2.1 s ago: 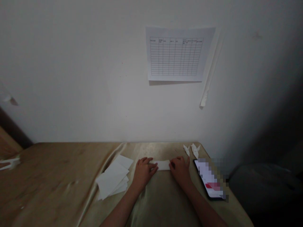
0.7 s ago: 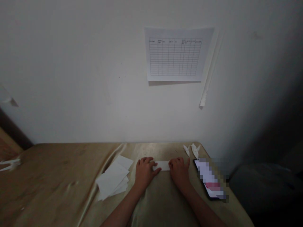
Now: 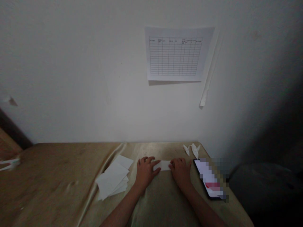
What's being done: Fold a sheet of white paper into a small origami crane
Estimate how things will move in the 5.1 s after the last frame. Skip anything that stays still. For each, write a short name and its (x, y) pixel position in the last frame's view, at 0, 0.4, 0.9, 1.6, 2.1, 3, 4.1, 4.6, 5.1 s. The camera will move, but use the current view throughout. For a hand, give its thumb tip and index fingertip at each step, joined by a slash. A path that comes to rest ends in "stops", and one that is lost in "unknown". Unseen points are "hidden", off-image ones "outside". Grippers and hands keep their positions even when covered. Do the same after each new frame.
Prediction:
left hand: (159, 169)/(159, 162) (158, 169)/(159, 164) (158, 169)/(160, 164) (161, 169)/(158, 165) (162, 170)/(158, 164) (151, 172)/(155, 164) (160, 171)/(156, 163) (156, 172)/(155, 165) (151, 172)/(155, 165)
right hand: (172, 164)/(171, 164) (172, 165)/(171, 163) (171, 165)/(171, 163) (169, 165)/(168, 164) (165, 167)/(169, 164) (172, 170)/(168, 164) (163, 170)/(167, 163) (168, 171)/(168, 163) (174, 170)/(169, 164)

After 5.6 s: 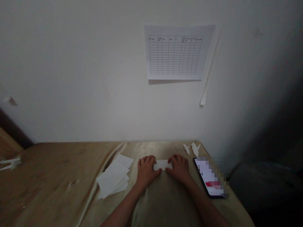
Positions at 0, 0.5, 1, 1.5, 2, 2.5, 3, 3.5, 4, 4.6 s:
left hand: (160, 170)/(156, 164) (161, 169)/(157, 162) (158, 170)/(157, 163) (152, 171)/(156, 163) (151, 171)/(156, 163) (154, 170)/(156, 163) (153, 170)/(156, 164) (158, 173)/(157, 168) (160, 177)/(157, 167) (161, 174)/(157, 166)
right hand: (168, 169)/(169, 162) (164, 168)/(169, 163) (168, 170)/(169, 162) (174, 169)/(170, 161) (175, 168)/(170, 160) (172, 171)/(168, 161) (171, 167)/(167, 165) (171, 168)/(167, 168) (169, 166)/(167, 167) (167, 165)/(166, 166)

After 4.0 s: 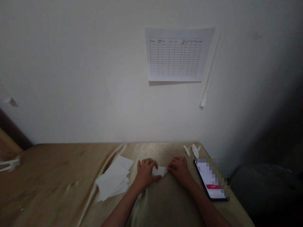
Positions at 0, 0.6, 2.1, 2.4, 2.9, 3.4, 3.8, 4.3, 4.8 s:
right hand: (169, 167)/(167, 169) (168, 166)/(166, 168) (167, 166)/(167, 166) (167, 165)/(167, 166) (167, 166)/(167, 166) (166, 171)/(166, 166) (167, 171)/(167, 166) (171, 166)/(169, 163) (173, 164)/(170, 164)

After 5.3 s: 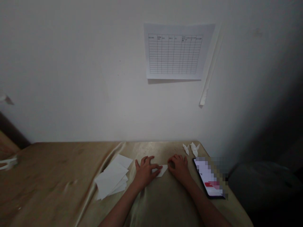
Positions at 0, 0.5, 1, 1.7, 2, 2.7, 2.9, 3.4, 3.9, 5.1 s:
right hand: (170, 165)/(168, 163) (164, 171)/(167, 163) (162, 176)/(165, 164) (168, 168)/(166, 164) (166, 172)/(165, 165) (163, 175)/(165, 165) (165, 173)/(165, 165) (168, 168)/(166, 164) (172, 165)/(167, 164) (163, 176)/(166, 165)

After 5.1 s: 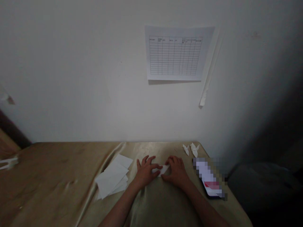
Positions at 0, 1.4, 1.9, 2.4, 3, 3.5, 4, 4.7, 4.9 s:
left hand: (158, 174)/(161, 169) (159, 170)/(158, 168) (154, 165)/(152, 166) (154, 170)/(163, 163) (159, 176)/(164, 172) (156, 170)/(160, 166) (154, 169)/(158, 162) (157, 176)/(158, 167) (158, 177)/(158, 166)
right hand: (163, 176)/(166, 165) (170, 169)/(166, 166) (168, 164)/(168, 165) (171, 165)/(168, 162) (172, 163)/(170, 160) (165, 176)/(163, 167) (163, 174)/(160, 176) (165, 167)/(165, 168) (165, 167)/(164, 168)

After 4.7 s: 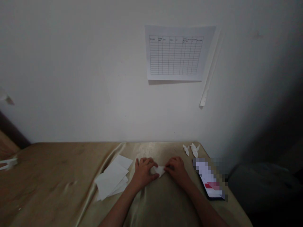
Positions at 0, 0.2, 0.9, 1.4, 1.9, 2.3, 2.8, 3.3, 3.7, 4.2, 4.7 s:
right hand: (165, 168)/(165, 169) (165, 167)/(164, 168) (164, 167)/(165, 169) (165, 167)/(165, 169) (165, 167)/(165, 169) (165, 165)/(165, 166) (166, 165)/(166, 165) (168, 166)/(167, 164) (172, 165)/(169, 164) (171, 164)/(169, 164) (166, 170)/(166, 165)

